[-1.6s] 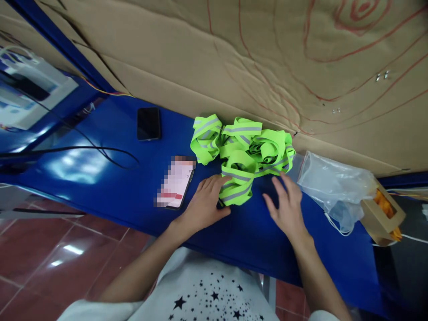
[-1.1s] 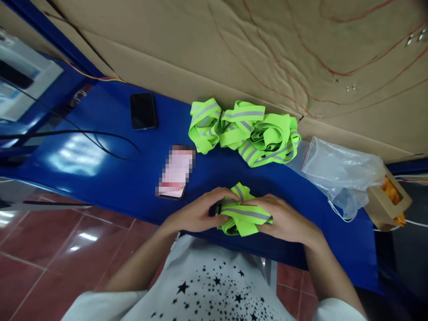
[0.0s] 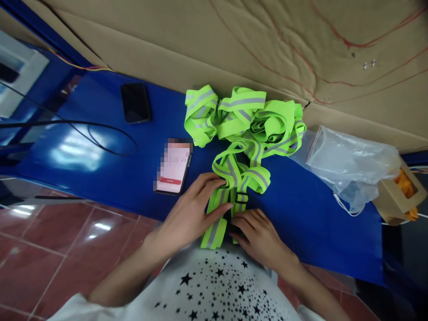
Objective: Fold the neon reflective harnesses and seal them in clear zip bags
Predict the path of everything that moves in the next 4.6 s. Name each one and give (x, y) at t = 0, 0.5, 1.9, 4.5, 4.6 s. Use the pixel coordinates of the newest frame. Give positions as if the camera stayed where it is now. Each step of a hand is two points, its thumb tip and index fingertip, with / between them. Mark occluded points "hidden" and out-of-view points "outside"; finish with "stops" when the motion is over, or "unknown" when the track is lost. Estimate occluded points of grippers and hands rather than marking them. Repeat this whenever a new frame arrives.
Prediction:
neon reflective harness: (234, 189) (240, 194) (238, 192) hidden (260, 216)
left hand: (227, 198)/(226, 183) (237, 249)/(250, 212) (240, 266)/(252, 236) unknown
right hand: (233, 232)/(231, 225) (261, 235)/(249, 242) (272, 209)/(253, 184) unknown

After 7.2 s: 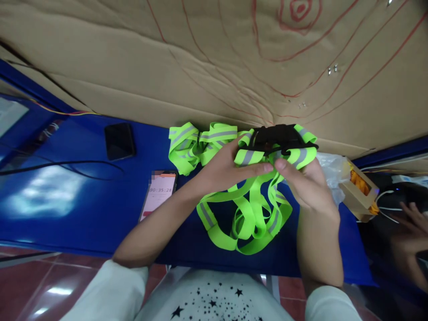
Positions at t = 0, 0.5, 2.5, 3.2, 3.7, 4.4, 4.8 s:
neon reflective harness: (257, 187) (255, 186) (231, 133) (244, 158) (247, 206) (244, 202) (249, 194)
left hand: (274, 169)/(269, 145) (269, 174)/(266, 136) (226, 113)/(237, 108) (273, 156)/(271, 124) (275, 195)/(287, 174) (271, 186)/(275, 176) (270, 189)/(279, 165)
right hand: (274, 161)/(269, 146) (269, 161)/(269, 154) (223, 218)/(226, 193) (239, 299)/(218, 260) (263, 179)/(271, 134) (262, 165)/(263, 157) (271, 155)/(276, 164)

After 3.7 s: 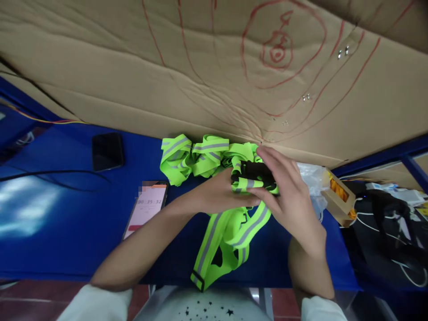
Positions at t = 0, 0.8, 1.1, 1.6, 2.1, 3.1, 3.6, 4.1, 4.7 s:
neon reflective harness: (237, 214) (235, 210) (239, 203) (238, 205) (243, 196) (242, 197) (260, 186) (249, 185) (245, 179)
left hand: (263, 202)/(273, 183) (259, 194)/(263, 185) (258, 197)/(266, 175) (258, 200)/(260, 190) (262, 207)/(263, 210) (258, 211)/(266, 212) (262, 212)/(265, 211) (260, 215)/(265, 205) (253, 195)/(256, 190)
right hand: (252, 188)/(257, 149) (251, 175)/(251, 168) (258, 166)/(263, 174) (245, 188)/(243, 158) (254, 172)/(262, 187) (242, 182)/(246, 162) (269, 162)/(264, 163) (243, 183)/(244, 162) (243, 171)/(246, 161)

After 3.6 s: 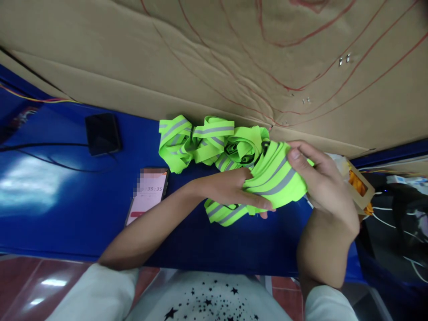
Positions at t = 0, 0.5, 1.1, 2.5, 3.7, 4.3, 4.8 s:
neon reflective harness: (271, 180) (257, 178) (253, 170) (254, 172) (274, 163) (266, 170) (258, 178)
left hand: (272, 210)/(274, 208) (270, 215)/(276, 203) (262, 189)/(265, 183) (262, 192)/(267, 196) (267, 187)/(266, 193) (262, 211)/(259, 209) unknown
right hand: (284, 151)/(277, 152) (251, 175)/(252, 150) (251, 161)/(254, 148) (244, 194)/(249, 146) (274, 162)/(290, 140) (272, 159)/(276, 144) (260, 159)/(259, 147)

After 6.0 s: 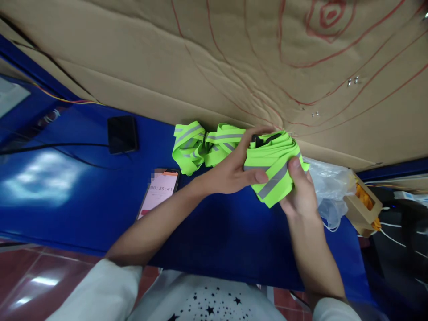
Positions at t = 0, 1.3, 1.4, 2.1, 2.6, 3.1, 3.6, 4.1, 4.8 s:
neon reflective harness: (274, 167) (234, 183) (240, 195) (244, 211) (239, 207) (235, 192) (239, 189) (245, 201) (246, 196)
clear zip bag: (328, 181) (328, 181) (321, 180) (272, 172) (266, 181) (253, 219) (265, 206) (257, 216) (238, 218)
left hand: (274, 179)/(274, 154) (234, 185)/(223, 161) (242, 198)/(234, 175) (247, 219)/(245, 198) (244, 216)/(240, 186) (240, 199)/(228, 180) (241, 199)/(234, 177) (239, 198)/(242, 182) (253, 217)/(249, 190)
right hand: (290, 157)/(272, 148) (288, 171)/(299, 164) (295, 177)/(296, 172) (263, 204)/(254, 194) (262, 207)/(254, 198) (244, 207)/(236, 196) (245, 203)/(250, 182) (240, 212)/(247, 191) (246, 205)/(248, 195)

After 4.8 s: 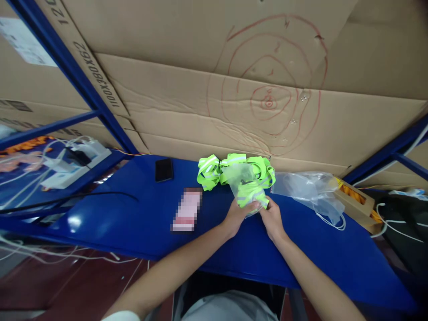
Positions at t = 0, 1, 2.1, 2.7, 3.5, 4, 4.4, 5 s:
neon reflective harness: (252, 195) (258, 206) (240, 249) (237, 238) (235, 229) (235, 225) stops
clear zip bag: (246, 187) (258, 206) (238, 240) (235, 235) (234, 221) (234, 218) stops
left hand: (259, 204)/(254, 192) (254, 238)/(246, 202) (251, 221)/(258, 225) (245, 211)/(252, 222) (236, 197)/(249, 203) (236, 193)/(247, 202) (234, 193)/(243, 200) (235, 196)/(238, 198)
right hand: (253, 201)/(254, 198) (264, 202)/(264, 199) (250, 243)/(238, 226) (260, 224)/(262, 229) (255, 227)/(249, 224) (258, 210)/(256, 209) (259, 207)/(256, 211) (259, 209)/(260, 215)

